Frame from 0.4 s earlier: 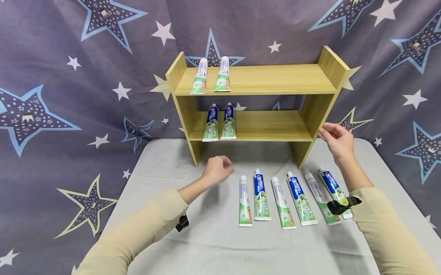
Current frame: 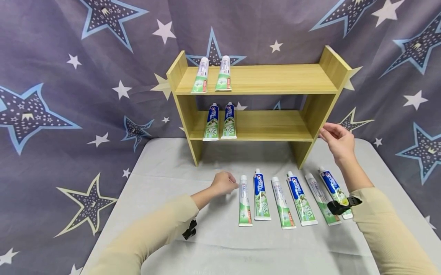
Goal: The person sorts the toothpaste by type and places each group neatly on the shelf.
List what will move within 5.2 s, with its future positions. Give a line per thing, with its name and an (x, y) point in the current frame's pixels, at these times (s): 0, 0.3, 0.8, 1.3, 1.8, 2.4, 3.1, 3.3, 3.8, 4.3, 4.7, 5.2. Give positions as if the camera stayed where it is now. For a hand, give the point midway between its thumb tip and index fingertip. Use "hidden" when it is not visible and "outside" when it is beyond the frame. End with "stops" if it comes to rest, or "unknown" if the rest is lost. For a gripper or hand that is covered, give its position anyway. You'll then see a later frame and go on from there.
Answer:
white and green toothpaste tube: (245, 202) (245, 202) (246, 201) (246, 198) (250, 184) (251, 180) (253, 168) (254, 162) (256, 147) (260, 124) (254, 90) (252, 68)
left hand: (232, 185) (238, 195) (242, 194) (243, 191) (247, 178) (250, 173) (252, 160) (253, 154) (254, 139) (257, 115) (251, 81) (242, 57)

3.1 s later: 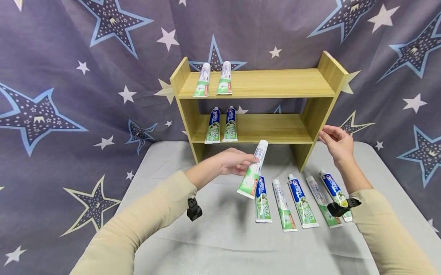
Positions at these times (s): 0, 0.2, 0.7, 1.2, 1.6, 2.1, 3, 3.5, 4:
white and green toothpaste tube: (254, 170) (254, 163) (256, 148) (259, 126) (254, 93) (252, 73) (250, 80) (245, 79) (245, 79)
left hand: (252, 162) (253, 156) (255, 141) (256, 117) (250, 85) (243, 63) (239, 71) (238, 70) (225, 84)

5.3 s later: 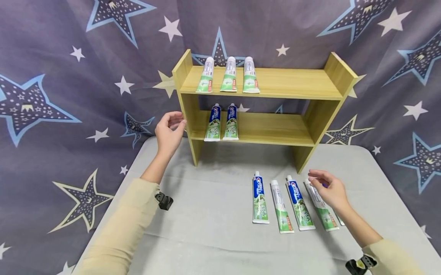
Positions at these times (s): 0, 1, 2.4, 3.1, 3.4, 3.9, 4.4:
blue and green Crest toothpaste tube: (259, 199) (259, 199) (256, 198) (247, 203) (242, 203) (246, 187) (252, 165)
right hand: (304, 174) (266, 191) (252, 196) (243, 200) (238, 199) (240, 185) (247, 162)

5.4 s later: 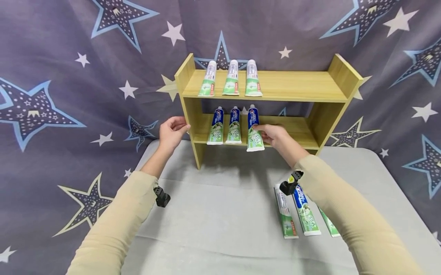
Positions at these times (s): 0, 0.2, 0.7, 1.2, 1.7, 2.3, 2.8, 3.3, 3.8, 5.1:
white and green toothpaste tube: (285, 212) (285, 212) (285, 212) (285, 212) (285, 212) (285, 212) (285, 212) (285, 212) (284, 216) (288, 196)
right hand: (249, 128) (251, 127) (249, 125) (250, 126) (252, 128) (266, 152) (276, 184) (278, 200) (276, 207) (278, 179)

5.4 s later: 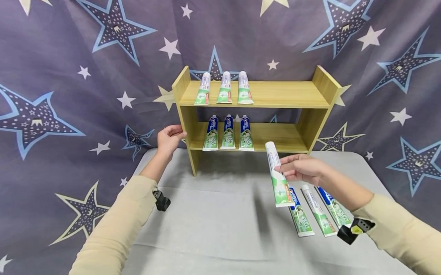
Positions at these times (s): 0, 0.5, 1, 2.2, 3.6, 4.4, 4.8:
white and green toothpaste tube: (278, 175) (283, 142) (280, 111) (261, 88) stops
right hand: (273, 168) (274, 134) (272, 105) (262, 84) (263, 88) (293, 137) (293, 164)

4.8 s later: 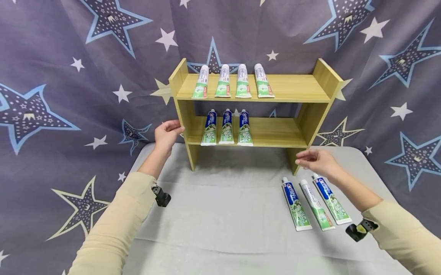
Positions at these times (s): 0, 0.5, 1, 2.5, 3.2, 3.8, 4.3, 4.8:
blue and green Crest toothpaste tube: (295, 205) (295, 205) (295, 205) (292, 204) (290, 194) (292, 182) (290, 170) (279, 153)
right hand: (291, 160) (291, 181) (289, 194) (285, 198) (282, 188) (284, 174) (282, 160) (272, 144)

